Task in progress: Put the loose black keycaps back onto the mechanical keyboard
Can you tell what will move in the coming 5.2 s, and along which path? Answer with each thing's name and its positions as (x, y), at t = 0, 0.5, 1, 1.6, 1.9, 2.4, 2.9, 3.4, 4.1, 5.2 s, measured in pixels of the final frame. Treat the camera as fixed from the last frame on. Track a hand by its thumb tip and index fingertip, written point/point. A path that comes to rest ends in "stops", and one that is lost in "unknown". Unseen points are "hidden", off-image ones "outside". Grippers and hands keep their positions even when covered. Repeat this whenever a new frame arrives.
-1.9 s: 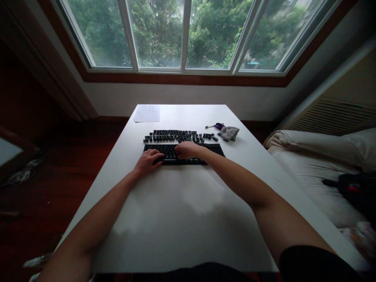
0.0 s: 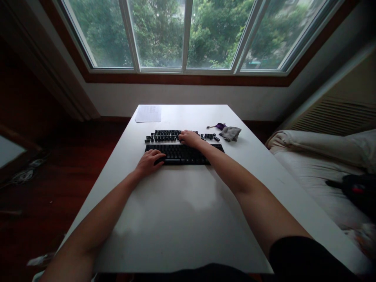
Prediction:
black keycap: hidden (181, 143) (181, 153) (182, 155) (181, 156) hidden hidden hidden hidden hidden
right hand: (183, 143)/(180, 140) (183, 146)/(182, 145) (185, 158)/(184, 157) (185, 157)/(184, 158) (185, 157)/(185, 158) (185, 159)/(184, 157) (178, 145)/(187, 147) (174, 147)/(181, 150) (190, 143)/(191, 142) (184, 142)/(182, 139)

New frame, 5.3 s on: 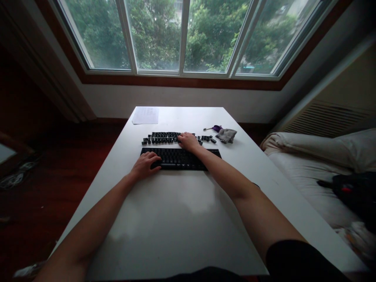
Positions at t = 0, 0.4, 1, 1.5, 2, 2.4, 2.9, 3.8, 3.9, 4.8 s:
black keycap: hidden (182, 147) (182, 159) (182, 160) hidden hidden hidden hidden hidden hidden
black keycap: hidden hidden hidden hidden hidden hidden (185, 142) (188, 158) (188, 158) hidden
right hand: (181, 144)/(180, 141) (183, 149)/(181, 147) (185, 160)/(184, 159) (185, 161)/(185, 159) (170, 153)/(178, 154) (184, 143)/(187, 144) (186, 146)/(186, 144) (190, 159)/(189, 159) (190, 160)/(189, 159) (183, 146)/(190, 153)

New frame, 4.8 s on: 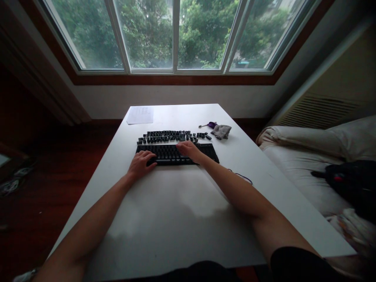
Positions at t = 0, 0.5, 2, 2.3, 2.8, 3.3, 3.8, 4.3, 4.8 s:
right hand: (175, 144)/(184, 151) (185, 140)/(191, 145) (193, 145)/(192, 143) (197, 149)/(195, 147) (200, 144)/(199, 142) (192, 144)/(191, 141) (190, 144)/(189, 141) (191, 140)/(190, 139) (194, 145)/(193, 143)

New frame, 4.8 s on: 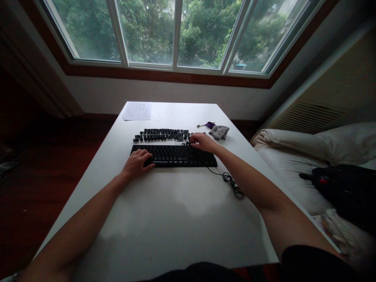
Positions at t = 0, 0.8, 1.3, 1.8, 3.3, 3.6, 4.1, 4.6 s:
black keycap: (190, 143) (195, 158) (195, 158) (195, 157) (195, 155) hidden hidden hidden
right hand: (192, 145)/(192, 143) (198, 161)/(197, 158) (197, 161)/(196, 158) (199, 159)/(197, 158) (195, 155)/(200, 154) (190, 149)/(198, 152) (190, 141)/(193, 143) (187, 144)/(186, 142)

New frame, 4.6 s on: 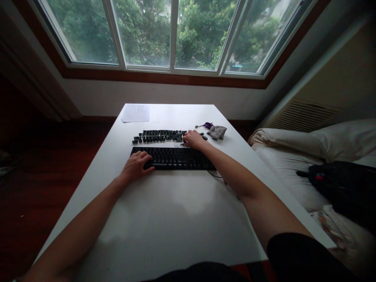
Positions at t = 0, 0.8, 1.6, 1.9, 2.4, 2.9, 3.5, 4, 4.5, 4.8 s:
black keycap: (184, 141) (202, 156) (201, 155) (201, 154) hidden hidden hidden hidden hidden hidden
black keycap: hidden hidden hidden hidden hidden hidden hidden (190, 144) (195, 142) (203, 154)
right hand: (186, 144)/(185, 143) (204, 157)/(201, 157) (203, 157)/(202, 156) (203, 158)/(201, 156) (200, 147)/(208, 152) (193, 150)/(200, 153) (195, 141)/(197, 142) (191, 145)/(189, 143) (198, 145)/(196, 143) (206, 156)/(205, 155)

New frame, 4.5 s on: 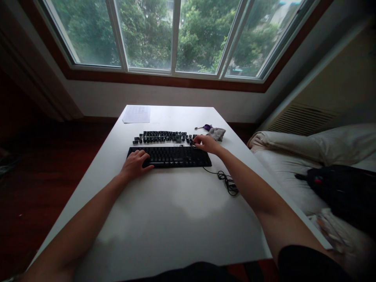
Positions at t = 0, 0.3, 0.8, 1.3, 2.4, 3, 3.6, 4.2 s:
black keycap: (194, 143) (202, 155) (202, 157) (201, 157) hidden hidden hidden hidden
black keycap: hidden hidden hidden hidden hidden (193, 142) (203, 155) (203, 156)
right hand: (197, 146)/(195, 144) (204, 157)/(204, 156) (206, 160)/(205, 158) (206, 160)/(205, 159) (196, 145)/(194, 142) (194, 143)/(193, 142) (205, 157)/(204, 156) (206, 158)/(203, 157)

